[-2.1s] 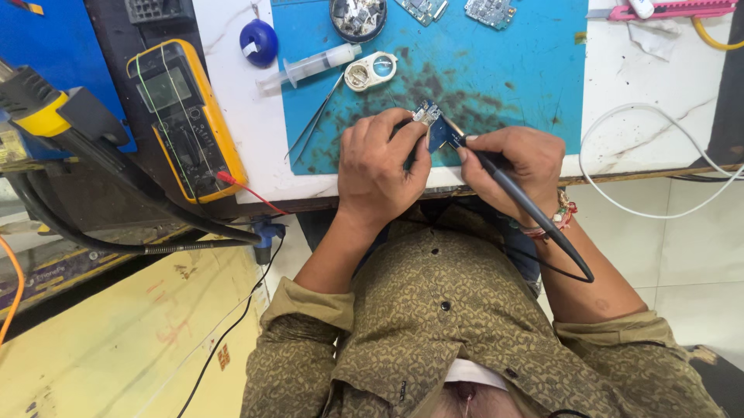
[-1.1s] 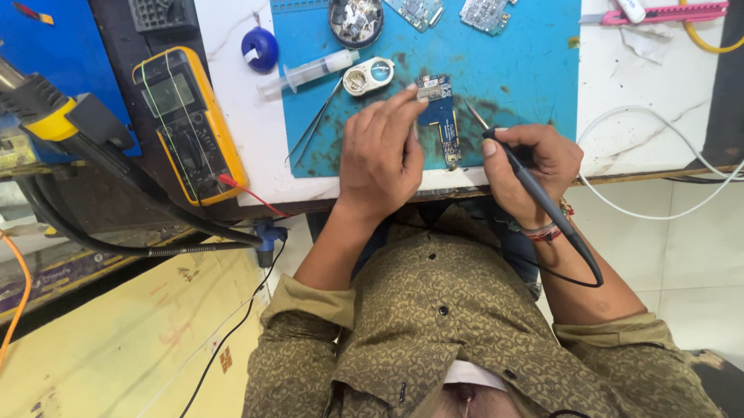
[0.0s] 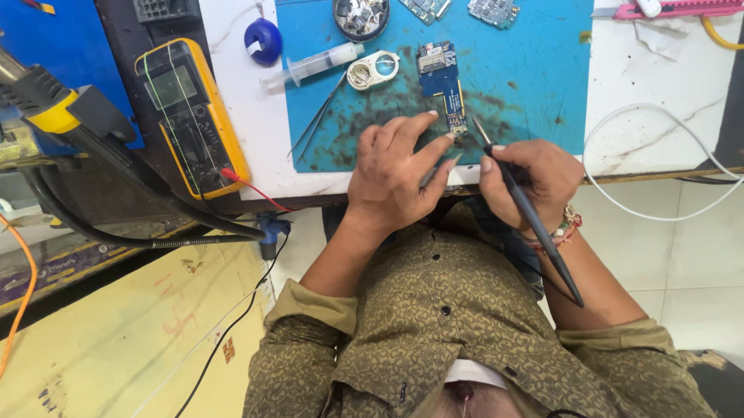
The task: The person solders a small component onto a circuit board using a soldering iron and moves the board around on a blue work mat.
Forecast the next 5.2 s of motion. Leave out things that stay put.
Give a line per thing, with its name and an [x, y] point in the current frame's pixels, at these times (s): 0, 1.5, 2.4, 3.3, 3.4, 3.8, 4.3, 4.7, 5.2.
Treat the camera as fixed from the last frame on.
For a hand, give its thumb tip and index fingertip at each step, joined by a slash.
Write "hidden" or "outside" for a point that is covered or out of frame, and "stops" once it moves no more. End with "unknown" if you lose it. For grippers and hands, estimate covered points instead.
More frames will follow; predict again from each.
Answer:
soldering iron: [523, 204] [517, 214] [517, 210] [524, 210] [523, 210] [522, 211] [518, 209] [523, 211] [552, 196]
right hand: [489, 158]/[502, 154] [482, 167]/[492, 164] [486, 157]/[499, 158] [487, 165]/[501, 163] [485, 166]/[499, 162] [486, 164]/[500, 162] [482, 166]/[496, 163] [490, 158]/[503, 158] [512, 144]/[517, 145]

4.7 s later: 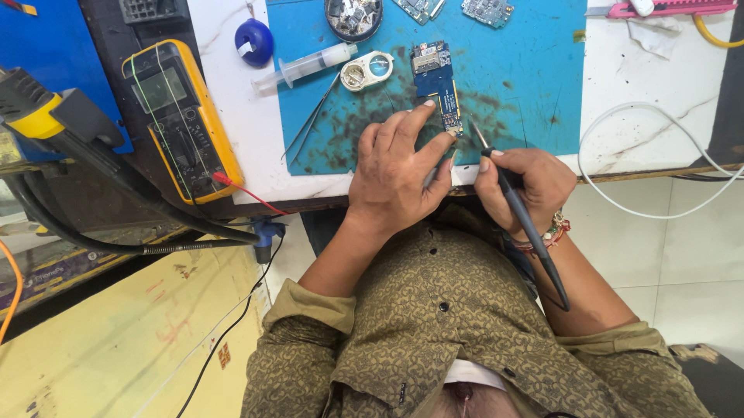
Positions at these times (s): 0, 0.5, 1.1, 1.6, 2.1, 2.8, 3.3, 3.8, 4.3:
soldering iron: [520, 211] [548, 196] [578, 191] [577, 201] [538, 207] [529, 210] stops
right hand: [486, 159]/[499, 158] [507, 145]/[513, 145] [511, 157]/[516, 148] [519, 157]/[528, 150] [493, 162]/[507, 155] [484, 165]/[500, 160] stops

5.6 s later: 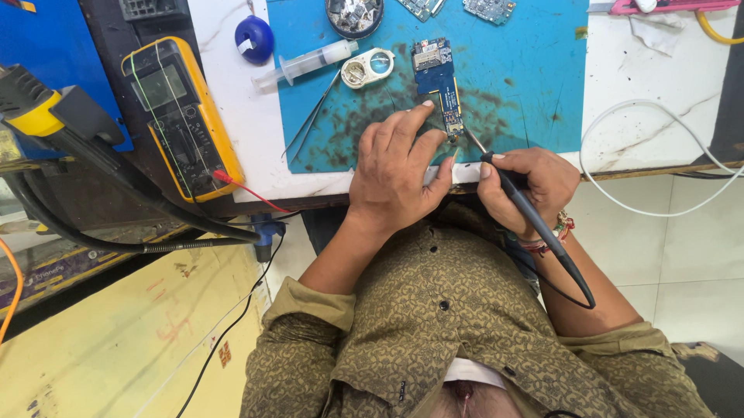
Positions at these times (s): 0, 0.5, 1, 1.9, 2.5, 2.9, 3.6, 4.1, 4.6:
soldering iron: [528, 210] [527, 210] [528, 213] [530, 214] [527, 213] [531, 210] [544, 208] stops
left hand: [449, 161]/[439, 133] [449, 162]/[437, 137] [448, 166]/[449, 150] [450, 163]/[446, 142] [441, 162]/[436, 141] [442, 159]/[440, 145] [440, 159]/[438, 144] [443, 157]/[439, 145] [420, 156]/[413, 128]
right hand: [487, 164]/[502, 160] [488, 164]/[503, 160] [488, 164]/[504, 162] [480, 169]/[496, 165] [477, 174]/[488, 167] [480, 174]/[486, 168] [495, 168]/[506, 160] stops

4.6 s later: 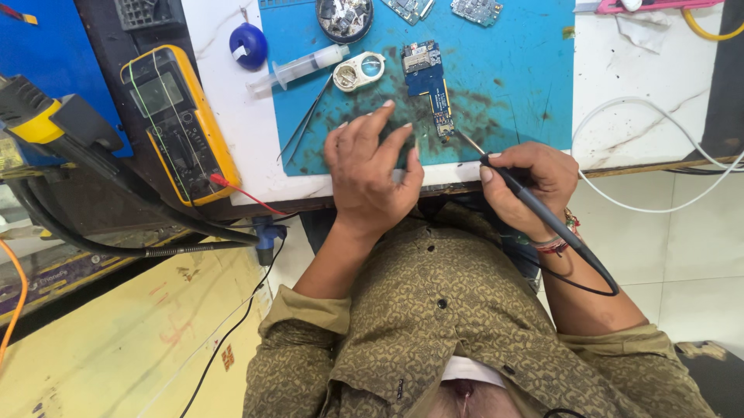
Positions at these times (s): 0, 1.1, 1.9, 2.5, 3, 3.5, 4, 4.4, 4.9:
blue circuit board: [430, 85] [430, 85] [429, 86] [435, 90] [444, 107] [421, 130] [415, 135] [410, 139] [403, 156]
soldering iron: [536, 207] [540, 205] [552, 191] [552, 187] [552, 187] [546, 190] [551, 191] [541, 191] [516, 197]
left hand: [414, 155]/[407, 128] [346, 67]/[359, 14] [426, 132]/[462, 67] [430, 110]/[462, 70] [429, 114]/[447, 73] [427, 142]/[421, 103] [442, 104]/[447, 90] [409, 113]/[419, 93] [405, 125]/[411, 107]
right hand: [487, 166]/[499, 160] [495, 163]/[505, 155] [524, 156]/[537, 145] [531, 154]/[535, 133] [528, 152]/[535, 134] [521, 153]/[528, 134] [533, 164]/[532, 138] [518, 155]/[520, 134] [493, 149]/[493, 138]

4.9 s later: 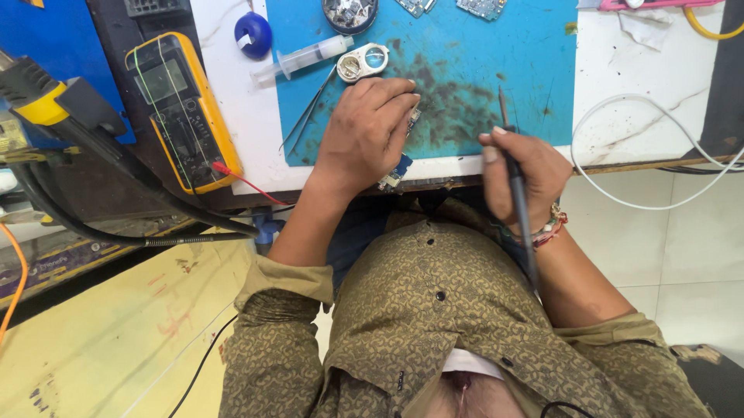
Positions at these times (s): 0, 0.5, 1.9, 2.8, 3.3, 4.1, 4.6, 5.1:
blue circuit board: [405, 146] [426, 128] [412, 132] [411, 141] stops
soldering iron: [516, 189] [490, 130] [505, 188] [506, 196] [503, 198] [519, 188] [506, 202] [508, 198]
left hand: [407, 116]/[414, 97] [429, 95]/[440, 77] [403, 149]/[420, 101] [408, 155]/[423, 108] stops
right hand: [494, 142]/[495, 130] [427, 141]/[505, 60] [464, 151]/[476, 141] [459, 154]/[470, 148] [458, 156]/[472, 150] [481, 130]/[491, 129] [471, 156]/[476, 155] [459, 157]/[471, 150]

